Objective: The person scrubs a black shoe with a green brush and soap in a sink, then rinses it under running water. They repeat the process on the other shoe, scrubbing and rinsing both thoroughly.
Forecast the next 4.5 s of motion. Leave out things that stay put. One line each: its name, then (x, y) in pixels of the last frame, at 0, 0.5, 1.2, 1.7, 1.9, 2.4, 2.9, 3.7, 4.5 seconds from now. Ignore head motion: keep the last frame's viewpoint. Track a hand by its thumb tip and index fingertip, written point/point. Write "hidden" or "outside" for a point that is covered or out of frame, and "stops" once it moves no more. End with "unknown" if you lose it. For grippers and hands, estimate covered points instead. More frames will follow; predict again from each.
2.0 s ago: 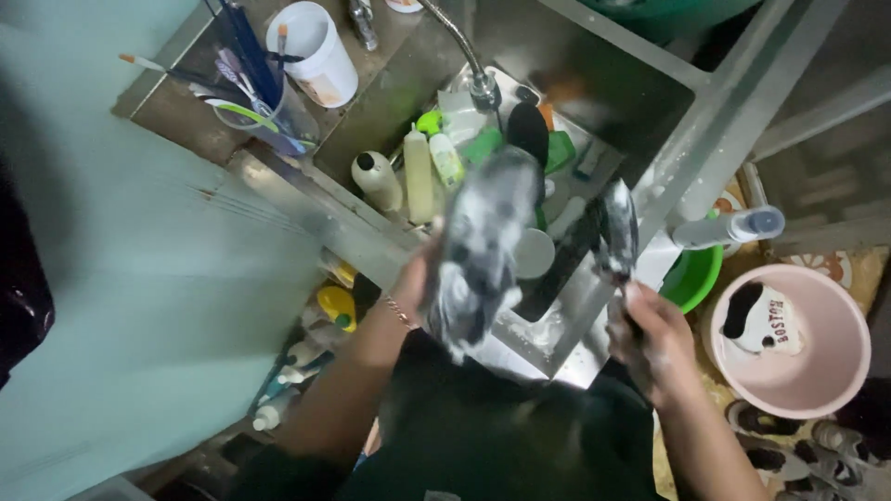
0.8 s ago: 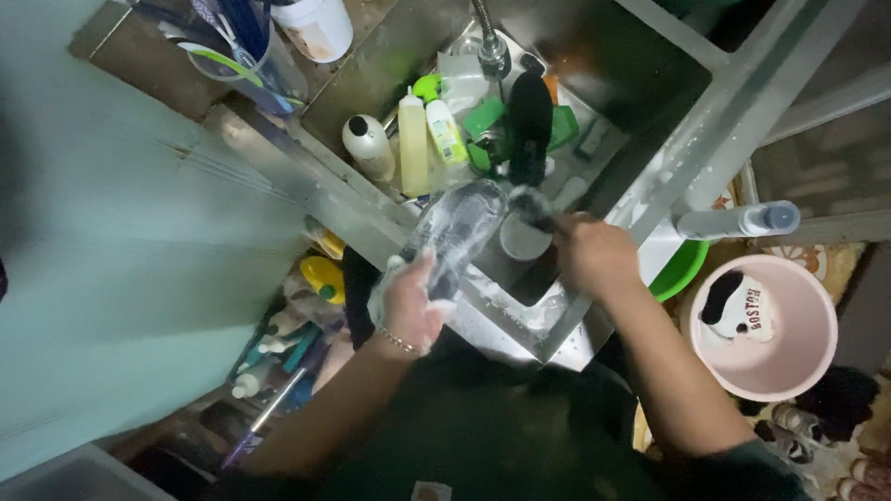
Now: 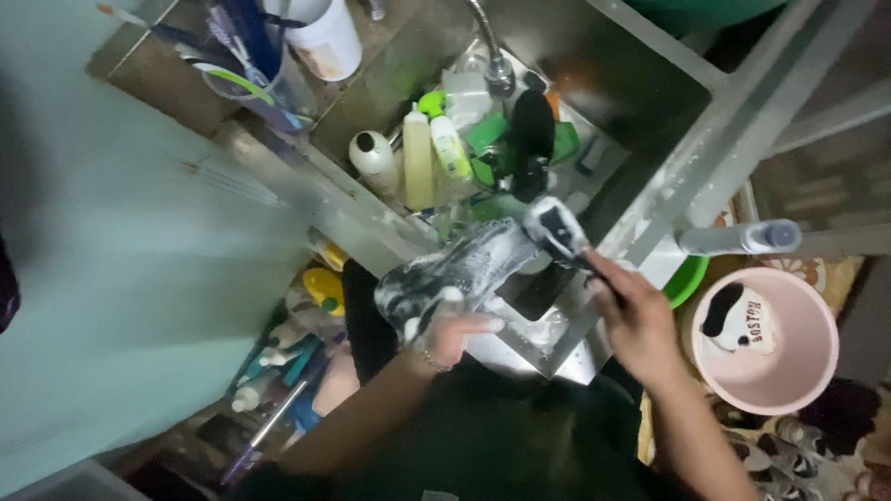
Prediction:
black shoe insole: (454, 273) (462, 275) (467, 288) (479, 280) (467, 286) (471, 289) (502, 264) (475, 228) (553, 133)
dark scrub brush: (571, 246) (510, 309) (534, 268) (473, 306) (527, 255) (535, 282) (502, 307) (590, 168) hidden
left hand: (495, 326)/(491, 314) (511, 342)/(498, 336) (523, 350)/(508, 333) (540, 350)/(530, 322) (524, 350)/(515, 318) (516, 357)/(507, 312) (434, 265)/(505, 250) (411, 211)/(456, 200) (421, 36)/outside
right hand: (589, 287)/(586, 253) (539, 324)/(542, 324) (545, 296)/(544, 292) (516, 307)/(509, 302) (550, 278)/(544, 275) (548, 306)/(542, 300) (534, 319)/(532, 319) (587, 199)/(594, 184) (573, 85)/(595, 111)

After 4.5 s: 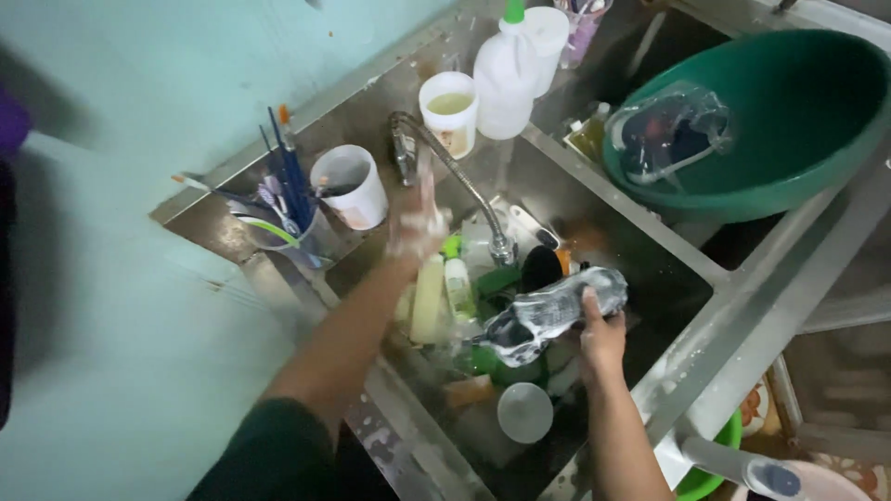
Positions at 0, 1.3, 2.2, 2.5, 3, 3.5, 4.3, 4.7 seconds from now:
black shoe insole: (551, 312) (509, 324) (579, 281) (584, 282) (578, 282) (568, 290) (507, 333) (537, 319)
flexible metal faucet: (457, 170) (457, 170) (449, 194) (450, 197) (448, 197) (449, 192) (459, 176) (459, 176)
left hand: (445, 201)/(424, 165) (510, 257)/(508, 235) (509, 280)/(483, 263) (509, 277)/(495, 264) (504, 274)/(495, 267) (511, 273)/(494, 263) (504, 284)/(496, 275) (563, 259)/(537, 271)
right hand: (570, 276)/(595, 294) (526, 280)/(537, 294) (607, 251)/(644, 261) (616, 248)/(658, 263) (607, 249)/(647, 260) (590, 258)/(618, 265) (513, 284)/(540, 295) (550, 259)/(573, 283)

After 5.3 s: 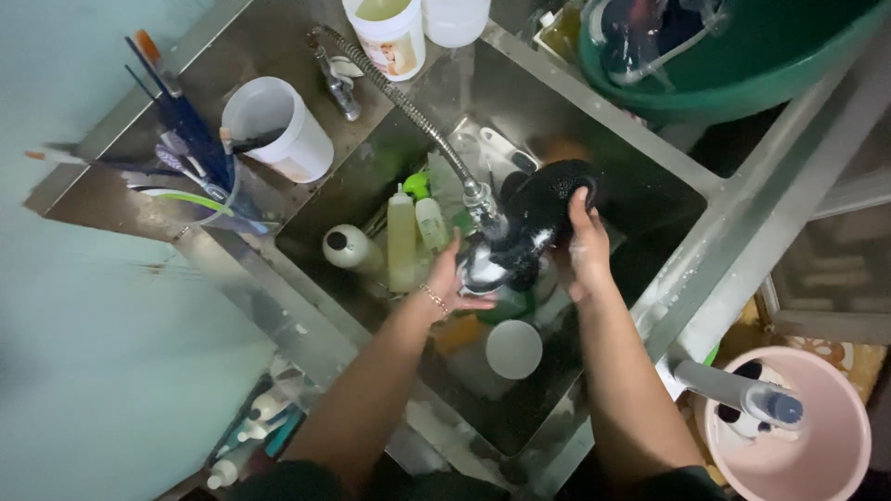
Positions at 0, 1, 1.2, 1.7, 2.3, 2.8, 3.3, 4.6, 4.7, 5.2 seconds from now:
black shoe insole: (526, 227) (490, 262) (477, 268) (514, 236) (552, 232) (520, 247) (530, 236) (524, 243) (524, 239) (518, 218)
left hand: (460, 226)/(473, 254) (474, 302)/(464, 277) (470, 313)/(437, 268) (442, 242)/(459, 262) (498, 254)/(506, 251) (538, 250)/(521, 236) (535, 216)/(514, 224) (541, 220)/(512, 232) (535, 235)/(509, 235) (346, 279)/(336, 274)
right hand: (574, 175)/(575, 193) (548, 204)/(538, 221) (530, 208)/(519, 224) (573, 182)/(564, 202) (601, 179)/(604, 184) (527, 192)/(524, 210) (532, 204)/(531, 217) (530, 213)/(520, 224) (532, 210)/(521, 219) (532, 205)/(519, 215)

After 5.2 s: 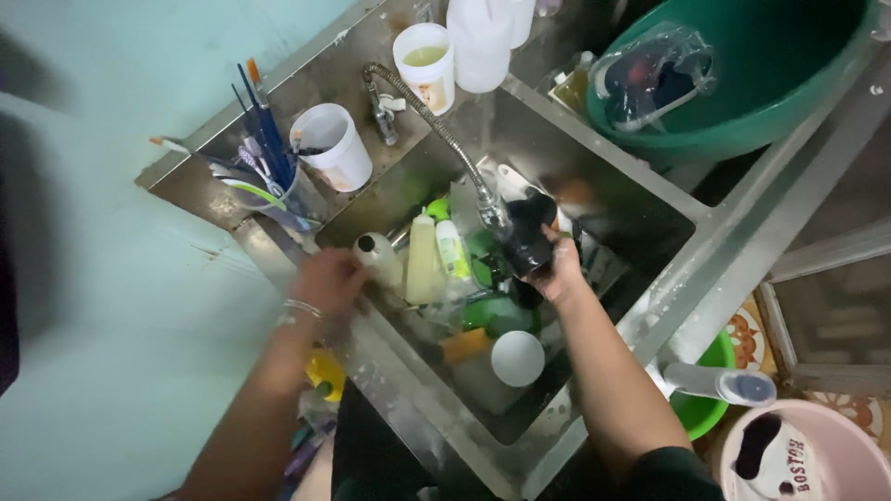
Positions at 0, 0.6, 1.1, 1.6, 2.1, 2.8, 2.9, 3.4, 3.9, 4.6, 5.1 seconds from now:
black shoe insole: (526, 237) (524, 244) (529, 248) (526, 250) (536, 247) (569, 186) (577, 186) (521, 266) (500, 267) (516, 230) (525, 231)
left hand: (371, 272)/(363, 268) (354, 267)/(337, 282) (354, 269)/(342, 279) (352, 266)/(344, 280) (352, 265)/(342, 281) (353, 260)/(339, 275) (354, 259)/(341, 275) (364, 268)/(358, 278) (481, 282)/(485, 270) (492, 271)/(500, 246) (494, 252)/(491, 242)
right hand: (539, 225)/(528, 235) (534, 230)/(527, 238) (542, 238)/(531, 243) (543, 238)/(536, 238) (545, 235)/(551, 227) (552, 233)/(577, 201) (557, 229)/(588, 199) (544, 251)/(524, 253) (519, 239)/(496, 245) (518, 209)/(535, 213) (515, 212)/(550, 214)

